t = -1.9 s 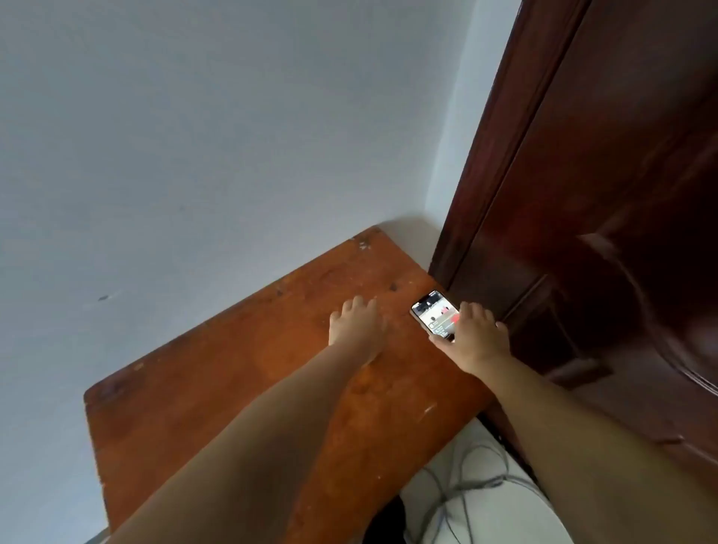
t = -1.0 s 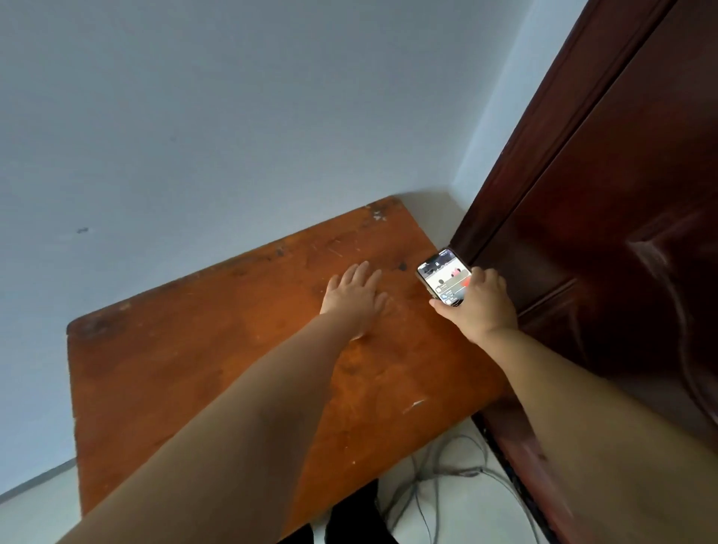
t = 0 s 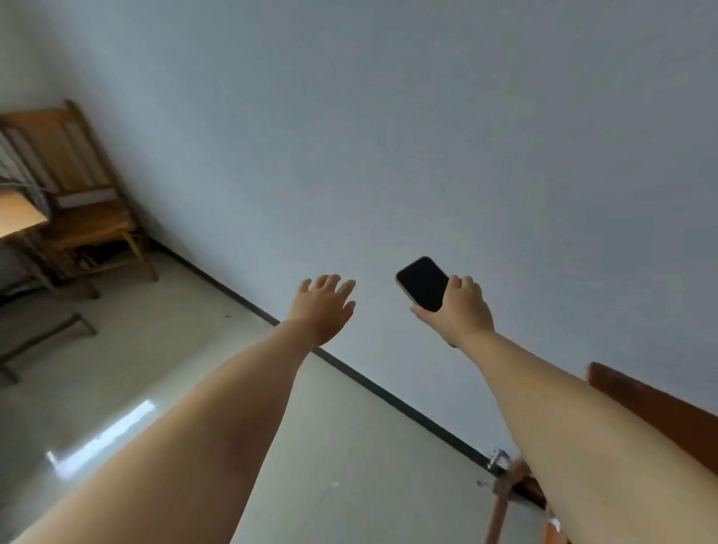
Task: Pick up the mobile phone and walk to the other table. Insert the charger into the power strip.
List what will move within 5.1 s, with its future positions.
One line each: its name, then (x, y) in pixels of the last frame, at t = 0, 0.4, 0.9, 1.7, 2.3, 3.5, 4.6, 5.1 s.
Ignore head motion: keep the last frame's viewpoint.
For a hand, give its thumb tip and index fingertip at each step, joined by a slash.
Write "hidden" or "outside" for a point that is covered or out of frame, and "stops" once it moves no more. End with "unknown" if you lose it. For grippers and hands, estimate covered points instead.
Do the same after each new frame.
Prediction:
smartphone: (429, 287) (212, 260) (66, 223) outside outside outside hidden outside
left hand: (351, 300)/(349, 278) (149, 295)/(143, 280) (20, 259)/(9, 255) outside outside outside outside outside
right hand: (412, 304)/(449, 287) (207, 280)/(239, 255) (68, 243)/(93, 222) outside outside outside outside outside

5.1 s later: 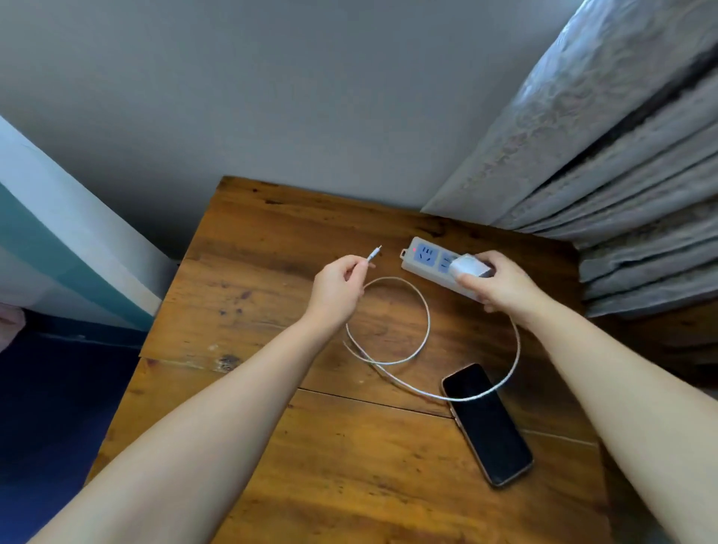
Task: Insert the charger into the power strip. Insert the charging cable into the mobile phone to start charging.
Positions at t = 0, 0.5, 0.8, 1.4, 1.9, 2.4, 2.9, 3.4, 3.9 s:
smartphone: (487, 424) (487, 424) (487, 424) (487, 424) (487, 424) (487, 424) (487, 424) (487, 426) (452, 394)
white charging cable: (409, 353) (423, 356) (425, 355) (425, 359) (426, 357) (425, 361) (461, 330) (456, 354) (467, 321)
left hand: (361, 261)/(374, 269) (355, 288)/(369, 298) (360, 293)/(376, 302) (361, 294)/(376, 300) (367, 292)/(381, 298) (376, 296)/(391, 309) (469, 345)/(472, 355) (456, 433)/(467, 418) (426, 373)/(452, 387)
right hand: (454, 274)/(469, 258) (473, 278)/(484, 252) (464, 275)/(474, 251) (467, 275)/(483, 253) (459, 273)/(471, 253) (445, 269)/(449, 236) (500, 325)/(482, 336) (515, 418)/(507, 411) (496, 393)/(483, 411)

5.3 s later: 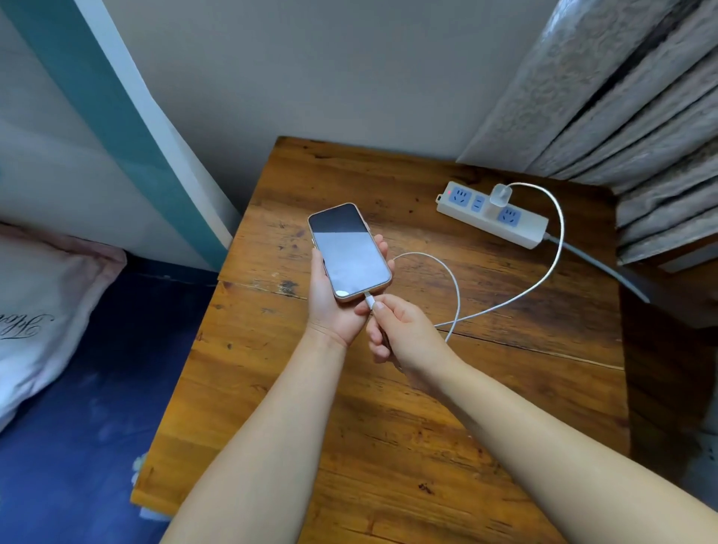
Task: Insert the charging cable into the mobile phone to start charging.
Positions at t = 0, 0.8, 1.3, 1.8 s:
smartphone: (350, 251) (356, 242) (347, 263) (316, 278)
white charging cable: (460, 308) (459, 299) (454, 295) (441, 300)
left hand: (329, 239)/(372, 234) (330, 244)/(361, 232) (288, 231)/(319, 225) (267, 228)/(293, 241)
right hand: (374, 302)/(356, 315) (398, 288)/(373, 287) (387, 300)/(372, 284) (355, 304)/(343, 296)

